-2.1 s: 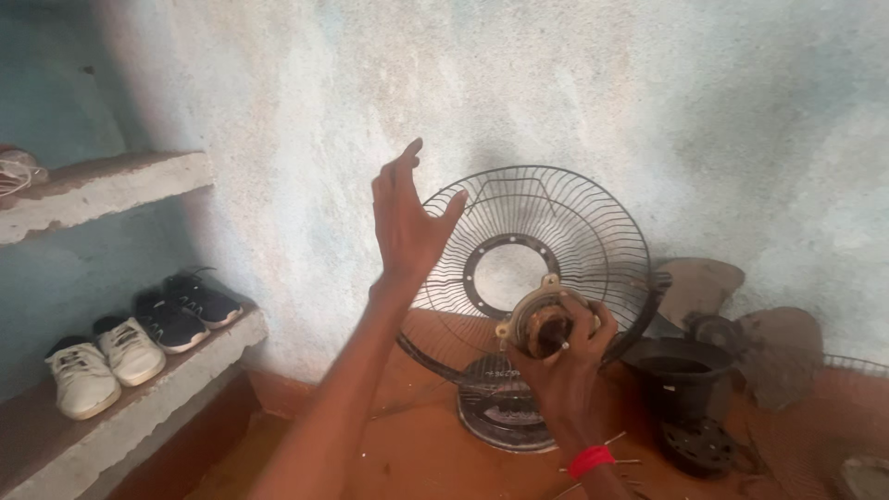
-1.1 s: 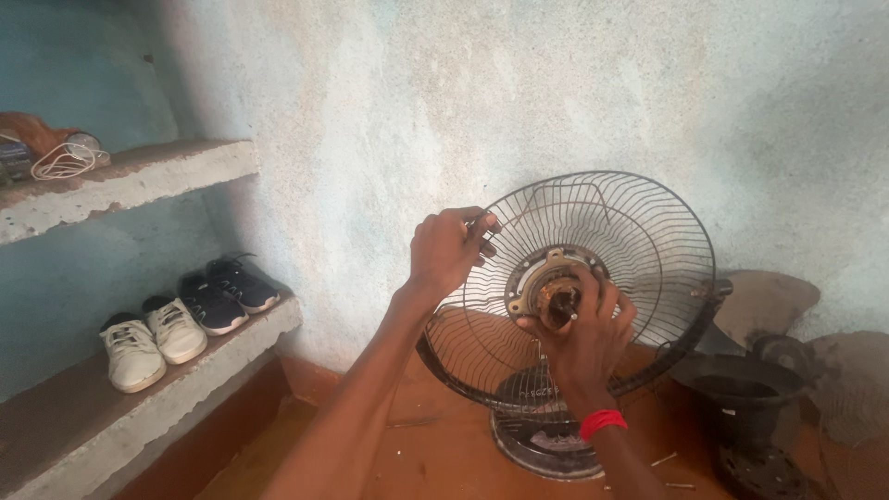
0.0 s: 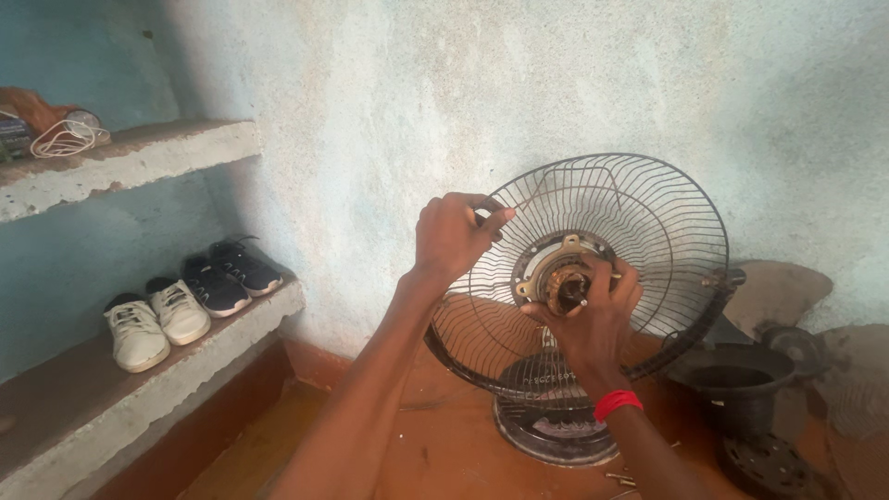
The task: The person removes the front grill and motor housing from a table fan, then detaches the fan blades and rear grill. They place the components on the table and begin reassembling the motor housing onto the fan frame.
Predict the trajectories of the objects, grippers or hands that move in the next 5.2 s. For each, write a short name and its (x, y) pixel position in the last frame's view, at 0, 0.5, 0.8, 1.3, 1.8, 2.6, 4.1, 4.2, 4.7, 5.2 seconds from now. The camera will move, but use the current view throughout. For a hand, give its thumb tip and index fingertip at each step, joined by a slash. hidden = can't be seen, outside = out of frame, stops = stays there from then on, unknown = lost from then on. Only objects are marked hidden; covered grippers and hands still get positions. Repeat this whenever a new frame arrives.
right hand: (522, 312)/(586, 258) (523, 308)/(587, 259) (514, 298)/(577, 254) (523, 305)/(583, 255) (521, 297)/(586, 259) (538, 281)/(610, 270) (533, 278)/(602, 275) (529, 286)/(602, 271) (531, 288)/(601, 274) (538, 294)/(604, 265)

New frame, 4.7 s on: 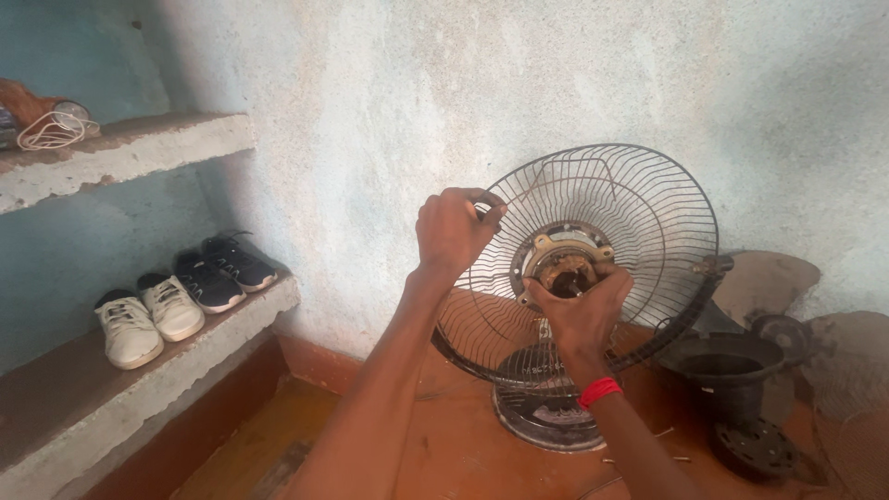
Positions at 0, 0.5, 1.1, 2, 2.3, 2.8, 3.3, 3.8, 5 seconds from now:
right hand: (527, 281)/(596, 267) (534, 287)/(599, 258) (536, 292)/(595, 259) (537, 286)/(600, 258) (535, 285)/(601, 259) (531, 284)/(595, 262) (531, 283)/(597, 261) (531, 283)/(598, 260) (531, 289)/(597, 242)

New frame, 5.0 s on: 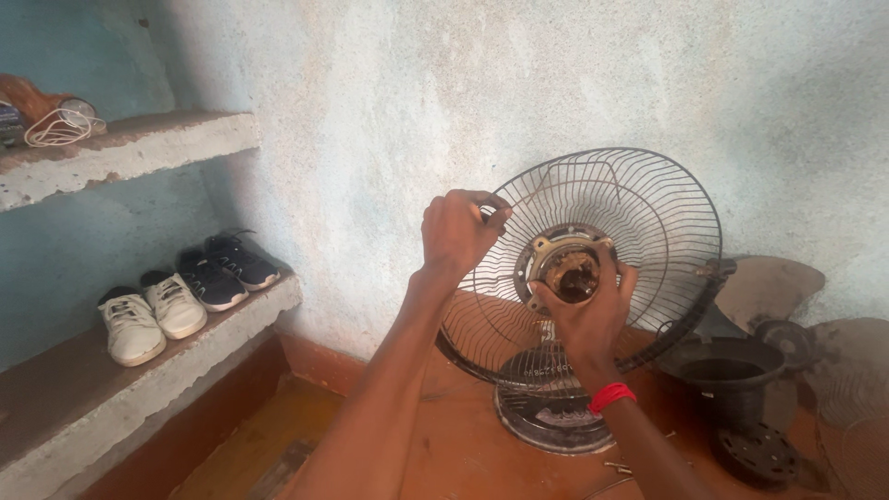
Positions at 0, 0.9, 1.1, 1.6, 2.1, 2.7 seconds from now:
round metal fan motor: (569, 269) (603, 351) (614, 361) (628, 427) (617, 417) (621, 425)
left hand: (507, 213)/(506, 212) (513, 199)/(480, 148) (542, 309)/(531, 296) (603, 429)/(611, 380) (655, 469)/(604, 368) (670, 479)/(603, 359)
right hand: (534, 291)/(601, 245) (573, 382)/(611, 324) (586, 392)/(633, 338) (596, 441)/(643, 388) (619, 453)/(629, 411) (627, 455)/(630, 415)

